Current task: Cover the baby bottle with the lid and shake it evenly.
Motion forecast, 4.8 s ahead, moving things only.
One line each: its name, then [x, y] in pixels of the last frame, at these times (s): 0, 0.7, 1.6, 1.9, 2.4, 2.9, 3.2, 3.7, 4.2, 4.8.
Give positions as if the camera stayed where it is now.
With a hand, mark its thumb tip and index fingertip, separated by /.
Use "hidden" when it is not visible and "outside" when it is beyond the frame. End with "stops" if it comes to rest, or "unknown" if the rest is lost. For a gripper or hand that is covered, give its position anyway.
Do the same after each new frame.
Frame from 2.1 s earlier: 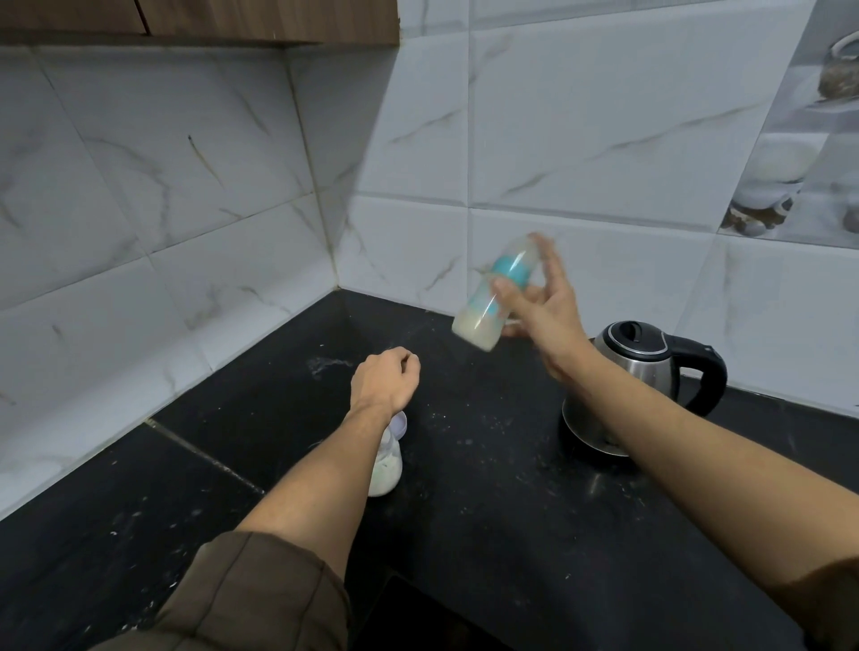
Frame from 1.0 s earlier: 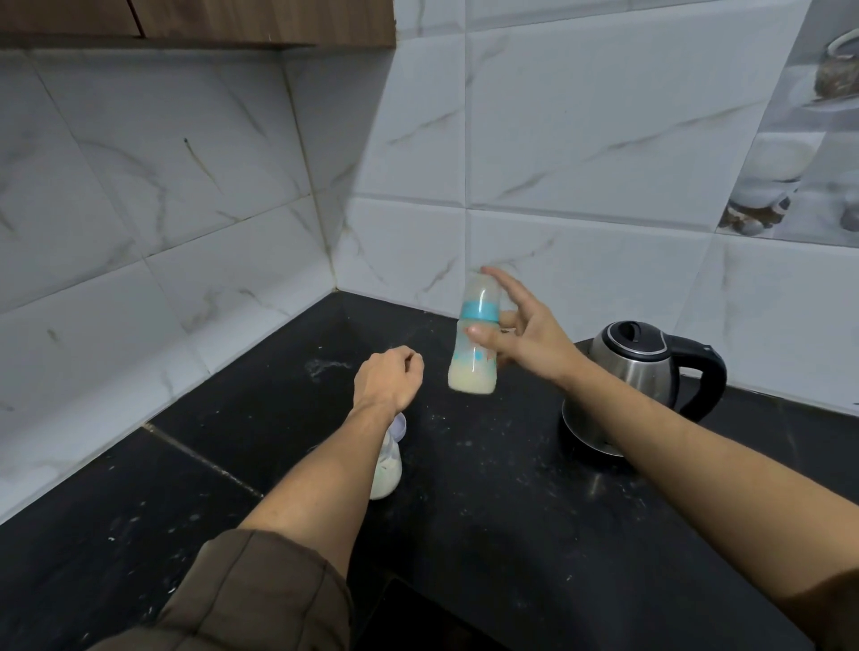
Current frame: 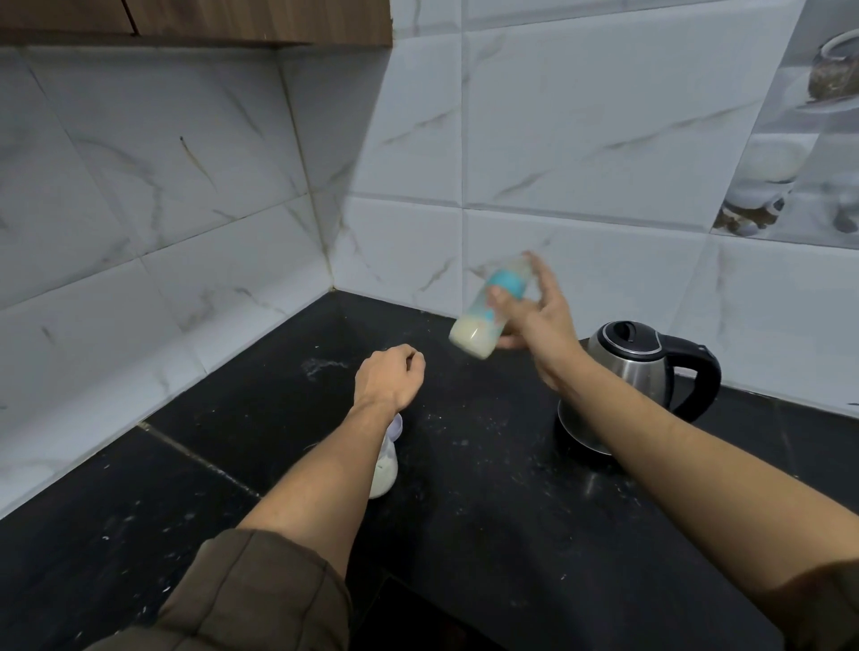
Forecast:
baby bottle with teal collar: [491, 307] [478, 339] [472, 354] [528, 302] [493, 298] [484, 320] [505, 308] [512, 305] [494, 321] [463, 345]
right hand: [497, 287]/[530, 257] [483, 308]/[484, 311] [472, 325]/[478, 315] [527, 284]/[561, 276] [486, 291]/[519, 253] [483, 301]/[513, 267] [501, 294]/[536, 266] [511, 287]/[543, 273] [496, 300]/[511, 293] [472, 309]/[479, 294]

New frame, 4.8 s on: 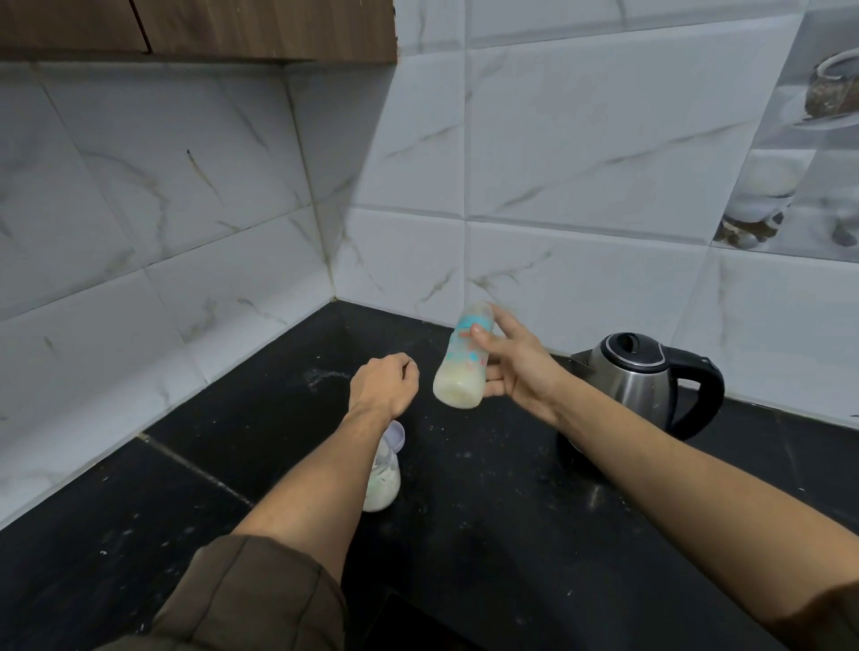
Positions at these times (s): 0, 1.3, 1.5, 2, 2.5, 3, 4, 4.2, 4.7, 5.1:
baby bottle with teal collar: [467, 357] [469, 351] [511, 306] [513, 312] [494, 328] [484, 358] [488, 349] [484, 357] [476, 368] [483, 359]
right hand: [476, 322]/[482, 306] [463, 336]/[479, 292] [512, 285]/[542, 271] [504, 301]/[534, 280] [496, 307]/[519, 280] [478, 345]/[491, 300] [493, 328]/[519, 295] [476, 349]/[495, 308] [469, 354]/[486, 309] [479, 339]/[503, 305]

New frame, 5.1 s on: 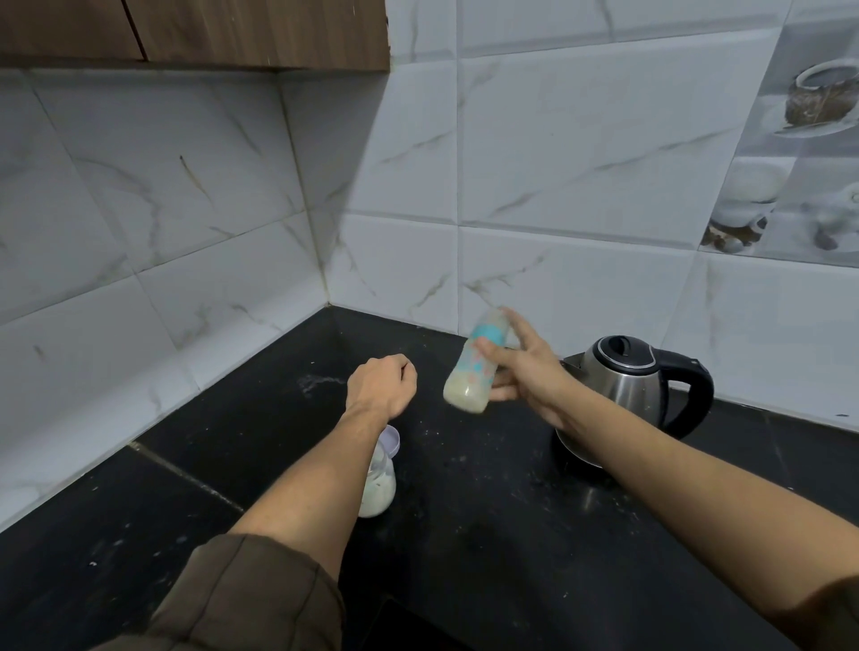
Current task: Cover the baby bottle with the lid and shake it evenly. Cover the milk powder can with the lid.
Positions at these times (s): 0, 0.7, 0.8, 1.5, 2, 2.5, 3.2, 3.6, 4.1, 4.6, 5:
baby bottle with teal collar: [478, 362] [498, 335] [503, 340] [490, 392] [518, 432] [518, 443] [521, 434] stops
round lavender lid: [389, 440] [389, 440] [389, 440] [389, 440] [389, 440] [389, 440] [389, 440] [381, 444] [382, 412] [370, 399] [366, 446]
left hand: [403, 362]/[406, 372] [409, 358]/[413, 369] [407, 360]/[410, 371] [412, 364]/[415, 376] [417, 376]/[418, 387] [415, 378]/[416, 389] [314, 382]/[320, 388] [301, 403]/[308, 407] [309, 402]/[315, 408] [310, 436]/[315, 433] [350, 506]/[323, 455]
right hand: [473, 342]/[497, 308] [497, 317]/[527, 293] [500, 322]/[528, 297] [482, 384]/[501, 336] [504, 435]/[525, 404] [501, 448]/[527, 415] [396, 423]/[370, 397] [381, 462]/[358, 426] [379, 432]/[362, 381] [356, 425]/[378, 394] [354, 480]/[360, 415]

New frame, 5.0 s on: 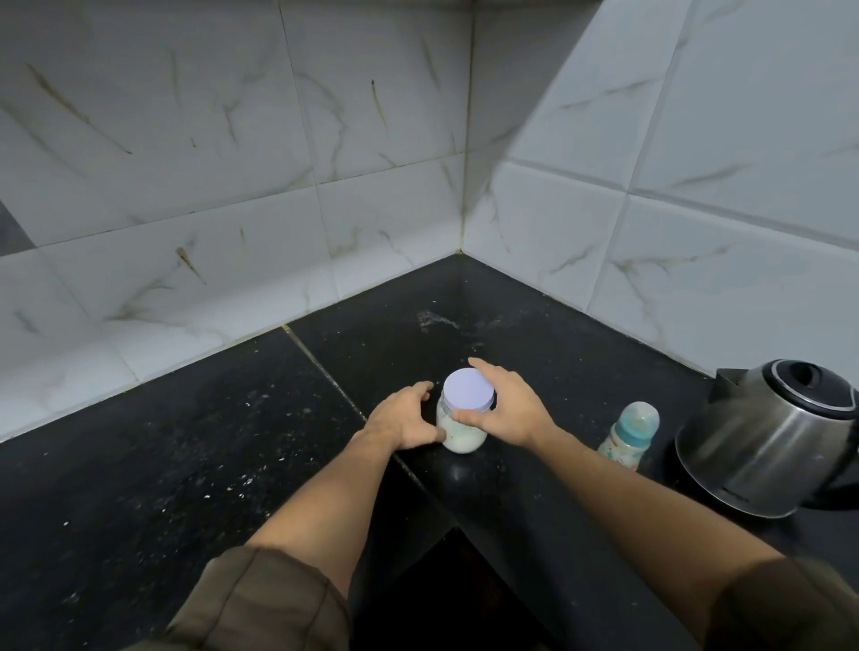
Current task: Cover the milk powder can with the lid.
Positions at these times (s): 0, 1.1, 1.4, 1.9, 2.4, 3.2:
round lavender lid: [468, 389] [465, 396] [464, 396] [465, 395] [462, 395] [506, 369]
glass jar of milk powder: [462, 423] [464, 426] [463, 426] [464, 424] [462, 424] [497, 398]
left hand: [443, 436]/[428, 384] [473, 439]/[451, 390] [473, 439]/[451, 392] [471, 436]/[450, 391] [472, 437]/[450, 400] [512, 420]/[497, 374]
right hand: [454, 413]/[472, 359] [468, 396]/[496, 407] [458, 416]/[456, 363] [459, 412]/[448, 374] [444, 408]/[449, 372] [484, 368]/[512, 351]

